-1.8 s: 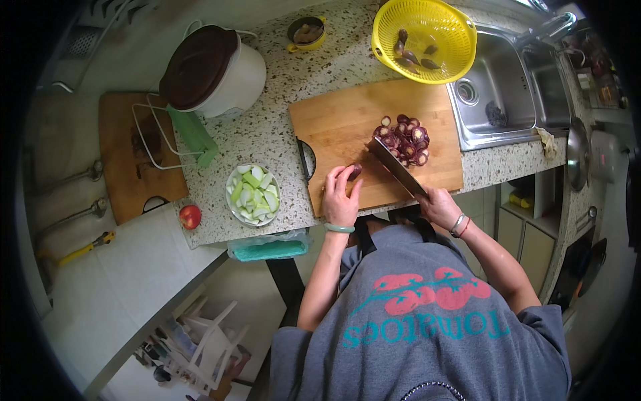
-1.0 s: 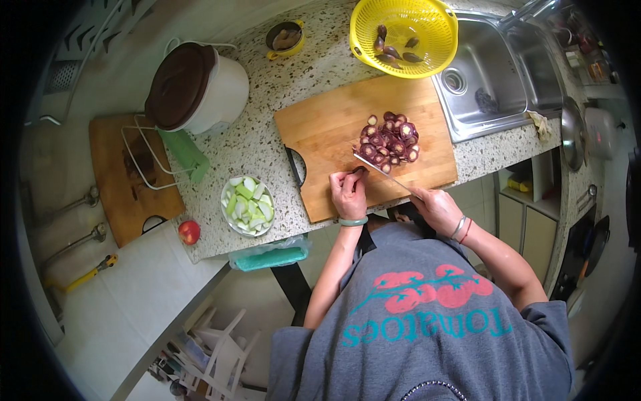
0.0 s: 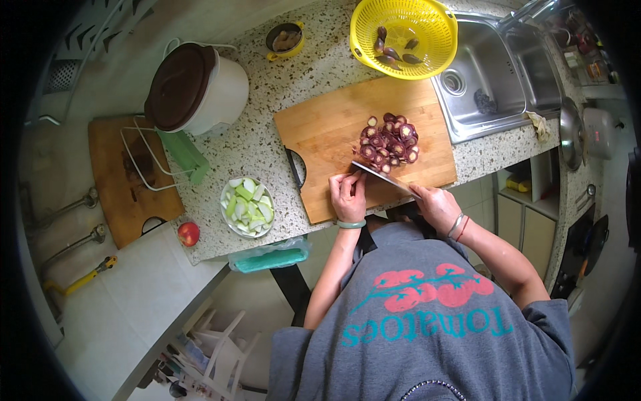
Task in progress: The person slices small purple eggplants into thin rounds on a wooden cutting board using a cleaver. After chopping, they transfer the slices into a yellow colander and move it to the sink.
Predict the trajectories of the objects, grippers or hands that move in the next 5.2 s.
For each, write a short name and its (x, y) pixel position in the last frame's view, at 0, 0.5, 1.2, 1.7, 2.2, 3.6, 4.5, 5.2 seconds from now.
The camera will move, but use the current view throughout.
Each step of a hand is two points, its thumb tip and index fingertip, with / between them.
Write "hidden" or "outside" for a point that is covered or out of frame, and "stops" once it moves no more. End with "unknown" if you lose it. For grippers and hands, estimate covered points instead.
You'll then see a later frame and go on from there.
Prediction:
right hand: (418, 198)/(413, 189) (414, 206)/(413, 204) (416, 208)/(414, 205) (418, 203)/(415, 196) (414, 206)/(413, 204) (418, 203)/(417, 200) (417, 204)/(415, 203) (408, 198)/(409, 196)

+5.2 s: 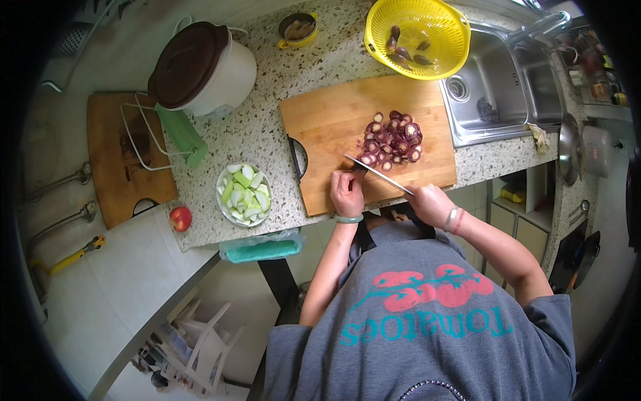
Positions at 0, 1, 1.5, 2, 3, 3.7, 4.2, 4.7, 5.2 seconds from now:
steel cleaver with black handle: (378, 173) (372, 170) (380, 165) (383, 160) (383, 169) (382, 163) (386, 171) (368, 168) (377, 162)
right hand: (407, 196)/(408, 195) (402, 193)/(405, 194) (409, 185)/(412, 185) (412, 175)/(412, 174) (417, 186)/(418, 183) (415, 178)/(417, 176) (419, 186)/(423, 185) (397, 182)/(400, 181) (409, 178)/(413, 177)

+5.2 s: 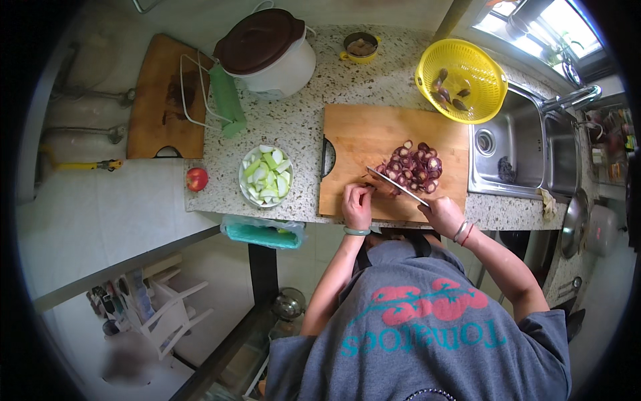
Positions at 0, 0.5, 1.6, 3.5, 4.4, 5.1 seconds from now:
steel cleaver with black handle: (396, 185) (393, 194) (385, 194) (393, 190) (341, 217) (378, 203)
small purple eggplant: (368, 187) (368, 190) (361, 189) (359, 184) (292, 240) hidden
left hand: (370, 188)/(367, 190) (369, 191)/(369, 191) (367, 193)/(361, 190) (366, 180)/(358, 177) (285, 235)/(283, 234) (352, 194)/(349, 189)
right hand: (420, 208)/(424, 208) (417, 217)/(422, 221) (408, 212)/(413, 216) (408, 216)/(421, 230) (378, 224)/(361, 199) (406, 220)/(399, 194)

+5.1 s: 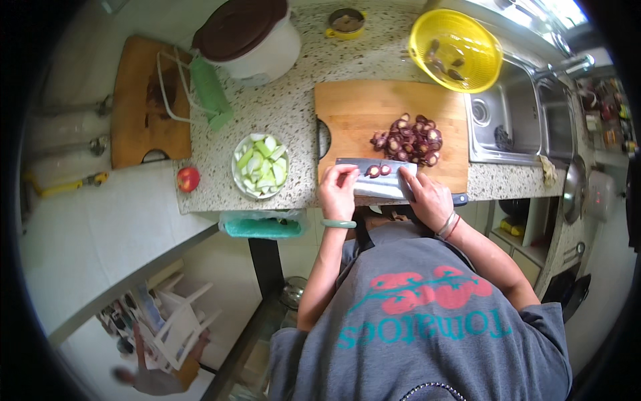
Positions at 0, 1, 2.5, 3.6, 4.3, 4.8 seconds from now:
steel cleaver with black handle: (383, 179) (420, 183) (425, 107) (441, 113) stops
handful of small purple eggplants: (443, 64) (443, 64) (443, 64) (443, 64) (453, 69) (460, 51)
left hand: (355, 172)/(351, 167) (382, 144)/(381, 141) (272, 220)/(253, 226) (430, 80)/(443, 43) (450, 78)/(444, 59) (457, 66)/(447, 43)
right hand: (413, 195)/(404, 168) (451, 204)/(444, 179) (451, 143)/(448, 117) (457, 77)/(459, 52) (446, 80)/(451, 67) (454, 68)/(459, 54)

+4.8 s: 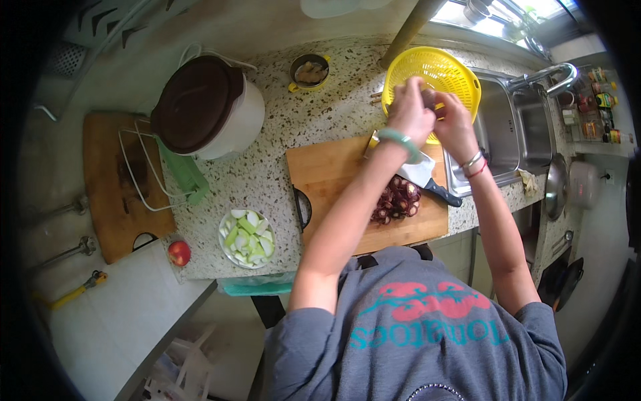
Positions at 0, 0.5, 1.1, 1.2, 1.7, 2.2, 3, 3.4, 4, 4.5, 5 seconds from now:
steel cleaver with black handle: (417, 167) (417, 167) (401, 159) (399, 158) (405, 177) (372, 236) (378, 218) (378, 223) (383, 232) stops
handful of small purple eggplants: (431, 100) (332, 187) stops
small purple eggplant: hidden hidden hidden hidden hidden (319, 198) (351, 227) (356, 225) stops
left hand: (428, 112)/(415, 85) (329, 195)/(327, 172) (329, 196)/(319, 173) (328, 198)/(319, 174) (335, 195)/(330, 181) (333, 191)/(327, 182) (356, 227)/(349, 219) (360, 230)/(359, 224) (359, 225)/(356, 229) stops
right hand: (424, 114)/(428, 97) (338, 194)/(334, 175) (428, 187)/(427, 172) (434, 194)/(432, 174) (431, 203)/(435, 187) (407, 246)/(405, 238) (400, 233)/(404, 234) (402, 238)/(402, 234) (410, 251)/(409, 246) (409, 253)/(411, 251) (413, 250)/(410, 242)

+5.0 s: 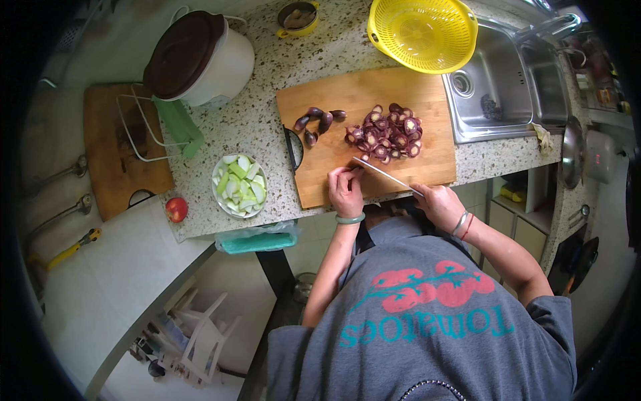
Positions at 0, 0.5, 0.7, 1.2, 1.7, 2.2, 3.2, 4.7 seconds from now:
right hand: (417, 198)/(414, 190) (410, 196)/(406, 190) (419, 198)/(417, 191) (417, 205)/(415, 201) (418, 200)/(418, 196) (414, 195)/(412, 188) (417, 205)/(416, 200) (419, 205)/(420, 204)

